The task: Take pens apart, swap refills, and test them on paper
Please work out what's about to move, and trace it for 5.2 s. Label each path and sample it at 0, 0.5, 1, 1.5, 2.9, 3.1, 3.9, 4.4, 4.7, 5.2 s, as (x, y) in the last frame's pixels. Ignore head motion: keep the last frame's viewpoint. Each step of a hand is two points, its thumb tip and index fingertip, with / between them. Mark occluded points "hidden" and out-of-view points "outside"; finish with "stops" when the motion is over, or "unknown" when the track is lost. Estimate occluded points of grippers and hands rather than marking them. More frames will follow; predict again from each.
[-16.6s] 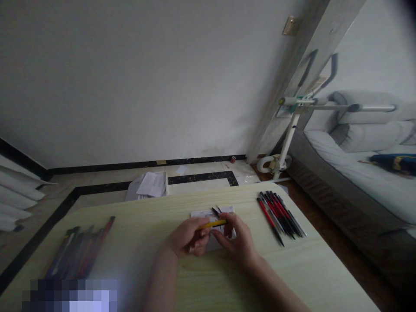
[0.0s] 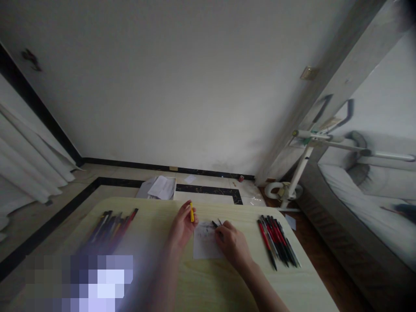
right hand: (219, 233)/(216, 236) (207, 228)/(204, 227) (207, 211)/(205, 208) (211, 212)/(211, 212) (205, 215)/(206, 218) (203, 216)/(205, 218) (200, 219)/(202, 221) (199, 221)/(201, 217) (202, 219)/(201, 222) (202, 220)/(201, 226)

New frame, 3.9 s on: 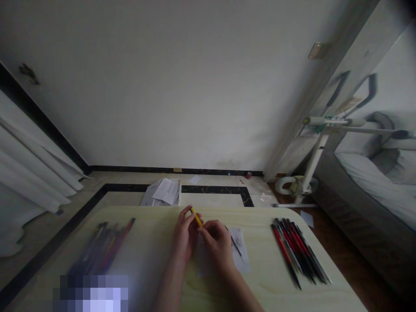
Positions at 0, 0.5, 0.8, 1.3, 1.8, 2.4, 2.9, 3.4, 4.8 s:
yellow pen barrel: (196, 218) (196, 219) (193, 217) (188, 214) (187, 214) stops
left hand: (195, 214)/(192, 206) (195, 215)/(191, 207) (190, 214)/(189, 209) (185, 214)/(186, 209) stops

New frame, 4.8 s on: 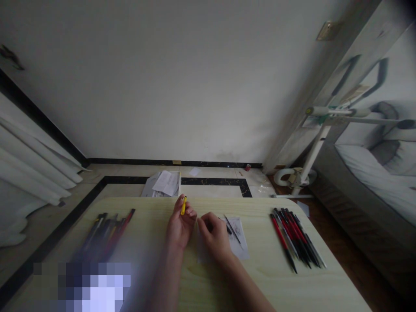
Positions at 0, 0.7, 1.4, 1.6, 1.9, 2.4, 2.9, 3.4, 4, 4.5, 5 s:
yellow pen barrel: (183, 206) (184, 207) (187, 207) (188, 207) (189, 208) (203, 206) (205, 212) (204, 212) (206, 213) (202, 214) (203, 212)
left hand: (184, 203)/(183, 197) (184, 203)/(186, 199) (187, 204)/(189, 196) (187, 204)/(189, 197) (188, 205)/(189, 199) (193, 204)/(194, 201) (197, 206)/(196, 202) (193, 204)/(193, 201) (198, 205)/(199, 207) (192, 203)/(194, 205) (193, 206)/(197, 207)
right hand: (200, 220)/(200, 227) (200, 220)/(200, 227) (201, 220)/(201, 226) (200, 219)/(201, 226) (200, 220)/(200, 227) (205, 219)/(210, 223) (208, 219)/(210, 231) (209, 219)/(211, 232) (209, 219)/(210, 231) (206, 220)/(208, 234) (203, 218)/(205, 229)

